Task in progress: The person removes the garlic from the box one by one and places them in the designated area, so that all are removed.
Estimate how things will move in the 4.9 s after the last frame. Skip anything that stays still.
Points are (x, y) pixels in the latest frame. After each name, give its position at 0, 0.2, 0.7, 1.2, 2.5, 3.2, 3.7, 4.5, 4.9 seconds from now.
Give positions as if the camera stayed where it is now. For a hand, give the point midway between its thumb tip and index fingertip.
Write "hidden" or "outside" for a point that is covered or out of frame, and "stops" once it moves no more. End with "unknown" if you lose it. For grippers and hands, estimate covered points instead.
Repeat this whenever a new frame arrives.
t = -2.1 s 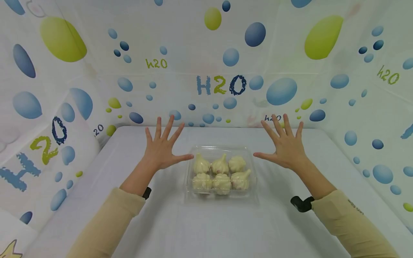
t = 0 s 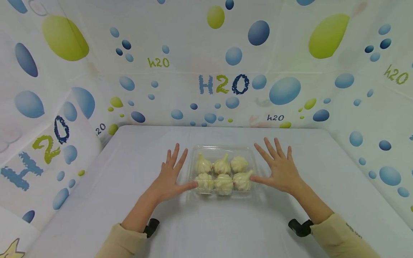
clear plastic clamshell box: (223, 173) (223, 173) (223, 173) (223, 173) (223, 171) (221, 168) (221, 166) stops

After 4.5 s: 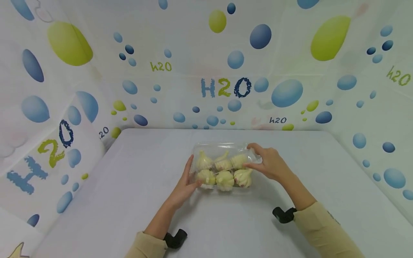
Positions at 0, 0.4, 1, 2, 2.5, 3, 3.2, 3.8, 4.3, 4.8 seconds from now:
left hand: (192, 168) (192, 167) (191, 170) (197, 170) (200, 171) stops
right hand: (240, 157) (238, 154) (248, 143) (247, 131) (250, 131) (248, 134) (248, 135) (246, 138) (246, 140) (246, 141)

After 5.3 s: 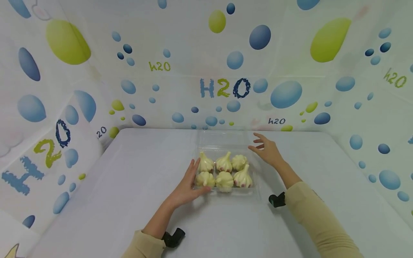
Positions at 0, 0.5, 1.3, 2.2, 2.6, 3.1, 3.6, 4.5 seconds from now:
right hand: (246, 140) (243, 139) (232, 141) (213, 148) (207, 150) (199, 154) (195, 156) (192, 162)

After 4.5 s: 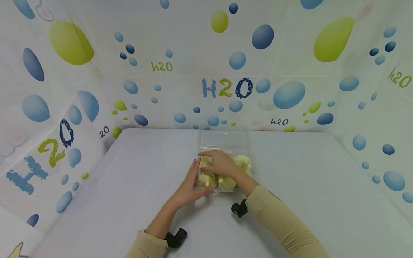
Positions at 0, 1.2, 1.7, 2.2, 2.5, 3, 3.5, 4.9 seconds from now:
white garlic bulb: (206, 163) (206, 161) (208, 157) (216, 153) (223, 152) (234, 150) (244, 149) (267, 148)
right hand: (194, 162) (196, 160) (198, 157) (206, 152) (213, 151) (224, 148) (235, 147) (260, 146)

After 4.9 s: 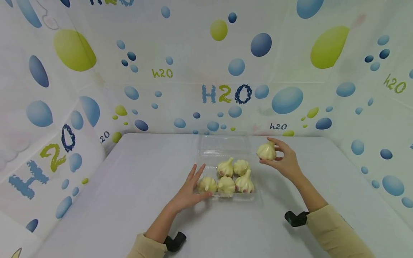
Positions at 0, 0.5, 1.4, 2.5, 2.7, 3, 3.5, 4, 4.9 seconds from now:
white garlic bulb: (267, 152) (269, 154) (267, 163) (268, 167) stops
right hand: (259, 150) (262, 153) (259, 162) (261, 160) (264, 157) (266, 156) (267, 152) (261, 151) (244, 153)

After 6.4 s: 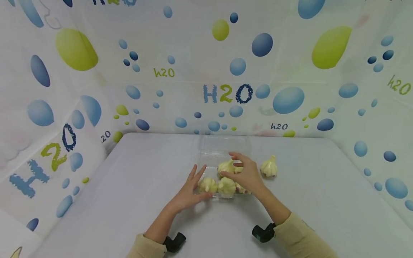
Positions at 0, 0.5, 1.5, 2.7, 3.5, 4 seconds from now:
right hand: (220, 163) (220, 164) (216, 166) (212, 164) stops

